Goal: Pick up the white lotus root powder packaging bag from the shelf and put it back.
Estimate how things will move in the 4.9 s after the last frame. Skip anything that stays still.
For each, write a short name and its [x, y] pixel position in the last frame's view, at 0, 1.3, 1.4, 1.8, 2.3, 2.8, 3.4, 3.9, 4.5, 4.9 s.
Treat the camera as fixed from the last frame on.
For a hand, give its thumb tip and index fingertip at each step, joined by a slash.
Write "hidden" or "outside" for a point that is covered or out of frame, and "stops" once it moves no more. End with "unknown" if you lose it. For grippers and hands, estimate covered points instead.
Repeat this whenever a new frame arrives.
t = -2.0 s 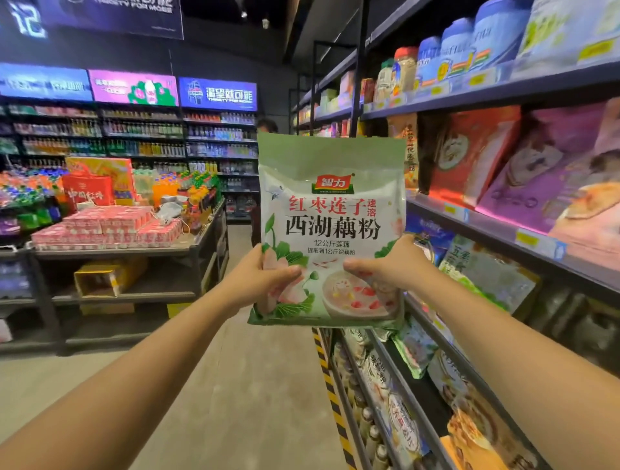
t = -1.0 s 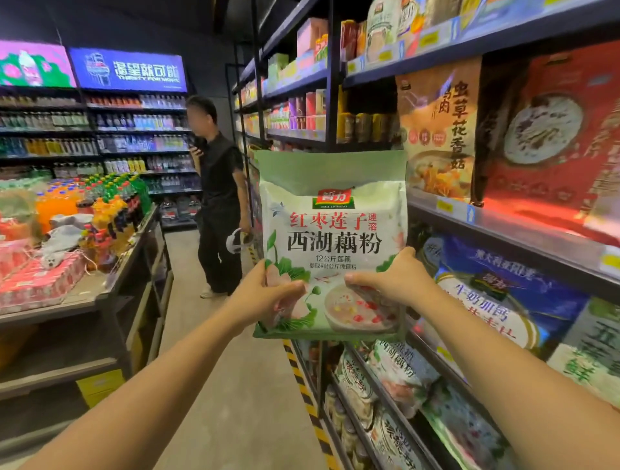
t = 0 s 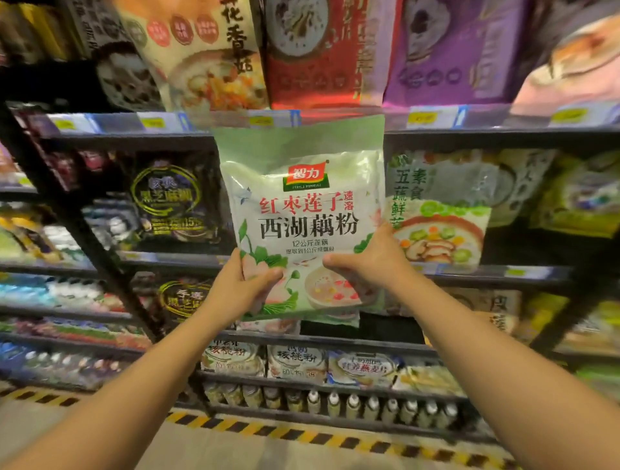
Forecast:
white and green lotus root powder bag: [305, 218] [346, 290] [347, 286] [349, 283] [352, 277] [337, 280] [335, 307] [341, 310] stops
left hand: [280, 271]/[265, 249] [315, 341]/[304, 324] [315, 338]/[305, 320] [320, 322]/[312, 304] [324, 314]/[315, 308] [323, 316]/[311, 312] [323, 320]/[305, 301] [339, 316]/[319, 278] [428, 358]/[414, 281] outside
right hand: [322, 258]/[371, 226] [340, 339]/[368, 323] [341, 337]/[368, 322] [346, 321]/[373, 307] [348, 315]/[371, 307] [343, 314]/[366, 308] [351, 319]/[375, 302] [354, 314]/[384, 290] [474, 376]/[520, 318] outside

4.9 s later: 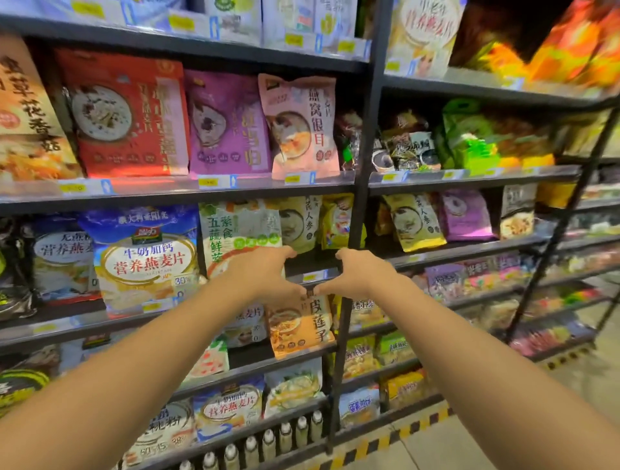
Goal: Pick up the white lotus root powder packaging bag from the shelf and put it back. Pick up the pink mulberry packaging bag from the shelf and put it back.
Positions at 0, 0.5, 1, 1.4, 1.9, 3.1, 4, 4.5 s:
left hand: [309, 290]/[297, 250] [421, 266]/[407, 233] [471, 251]/[459, 227] [479, 230]/[471, 213] [499, 224]/[487, 209] [481, 227]/[464, 222] [463, 227]/[439, 221] [458, 230]/[436, 221]
right hand: [311, 287]/[337, 255] [434, 271]/[453, 243] [478, 251]/[499, 234] [486, 233]/[510, 220] [512, 223]/[527, 213] [489, 225]/[489, 217] [469, 225]/[468, 224] [464, 226]/[468, 221]

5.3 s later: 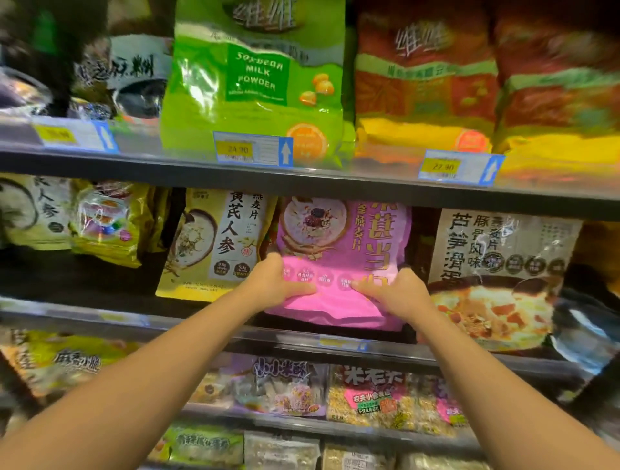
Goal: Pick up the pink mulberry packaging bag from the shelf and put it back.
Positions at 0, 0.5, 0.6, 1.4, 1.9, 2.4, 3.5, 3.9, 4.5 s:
pink mulberry oatmeal bag: [341, 254] [322, 277] [312, 282] [8, 326] outside outside outside outside outside
left hand: [313, 288]/[284, 284] [299, 324]/[253, 285] [287, 330]/[244, 284] outside outside outside outside outside outside
right hand: [352, 284]/[377, 294] [341, 314]/[370, 300] [332, 319]/[365, 305] [65, 388]/[105, 365] outside outside outside outside outside

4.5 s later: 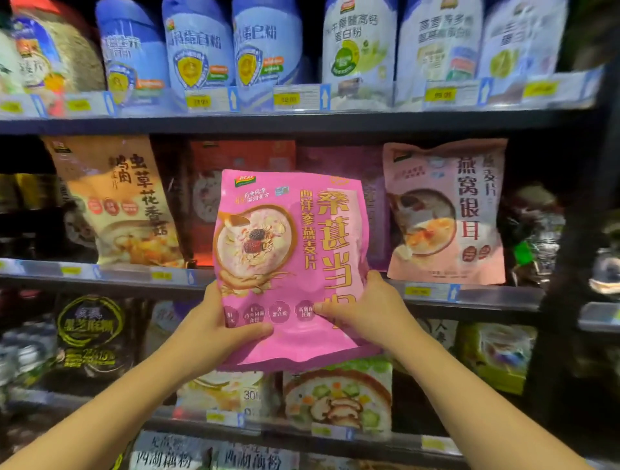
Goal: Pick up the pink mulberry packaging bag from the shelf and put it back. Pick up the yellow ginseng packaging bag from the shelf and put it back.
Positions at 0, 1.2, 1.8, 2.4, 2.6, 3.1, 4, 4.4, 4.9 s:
pink mulberry oatmeal bag: [293, 268] [322, 203] [331, 211] [324, 211] [323, 210] [333, 215] stops
left hand: [272, 330]/[241, 282] [310, 236]/[290, 216] [311, 257]/[291, 241] [299, 258]/[285, 239] [296, 250]/[284, 235] [302, 286]/[280, 251] [422, 457]/[396, 361] outside outside
right hand: [312, 306]/[353, 285] [344, 227]/[367, 229] [347, 258]/[375, 245] [350, 260]/[367, 258] [354, 259]/[379, 259] [368, 286]/[403, 260] [491, 466]/[549, 393] outside outside

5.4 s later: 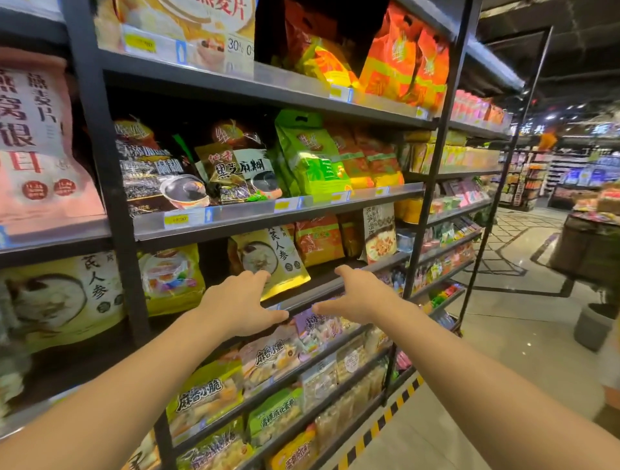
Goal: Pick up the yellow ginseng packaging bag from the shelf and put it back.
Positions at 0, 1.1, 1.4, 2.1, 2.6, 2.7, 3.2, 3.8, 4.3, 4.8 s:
yellow ginseng oatmeal bag: [270, 260] [270, 260] [270, 260] [270, 254] [273, 254] [276, 255] [293, 254] [318, 269] [329, 269] [321, 287]
left hand: [290, 309]/[270, 268] [319, 280]/[291, 265] [300, 282]/[272, 271] [275, 282]/[242, 269] [277, 282]/[247, 270] [279, 282]/[250, 271] [296, 281]/[264, 267] [328, 299]/[289, 284] [339, 300]/[301, 285] [339, 326]/[289, 306]
right hand: [312, 305]/[336, 266] [316, 278]/[315, 259] [300, 278]/[301, 259] [281, 270]/[283, 258] [285, 271]/[285, 262] [289, 272]/[289, 265] [305, 269]/[303, 256] [333, 284]/[324, 269] [344, 286]/[337, 277] [341, 310]/[336, 298]

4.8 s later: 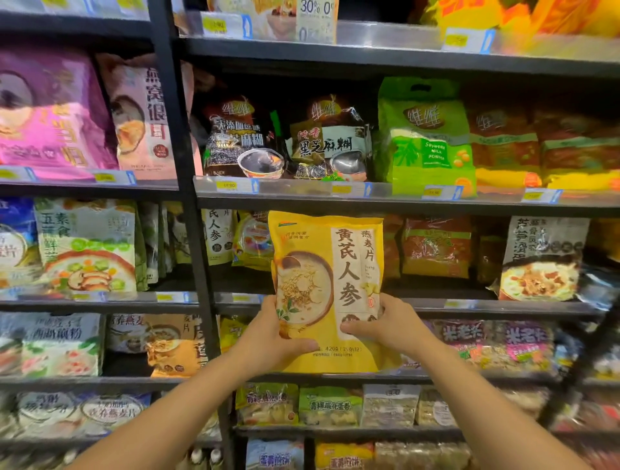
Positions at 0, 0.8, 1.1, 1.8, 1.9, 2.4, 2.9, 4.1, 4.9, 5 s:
yellow ginseng oatmeal bag: [327, 291] [186, 243] [76, 232] outside outside [73, 220] [134, 221] [191, 239] [201, 240] [201, 240]
left hand: [320, 342]/[289, 296] [169, 318]/[128, 265] [64, 316]/outside outside outside [52, 283]/[25, 244] [111, 276]/[91, 244] [168, 271]/[158, 259] [172, 266]/[175, 270] [174, 263]/[174, 263]
right hand: [343, 327]/[353, 312] [196, 297]/[226, 265] [89, 287]/[135, 254] outside/[3, 254] outside/[20, 254] [72, 267]/[115, 242] [124, 264]/[164, 249] [187, 273]/[213, 263] [205, 261]/[226, 254] [207, 261]/[227, 257]

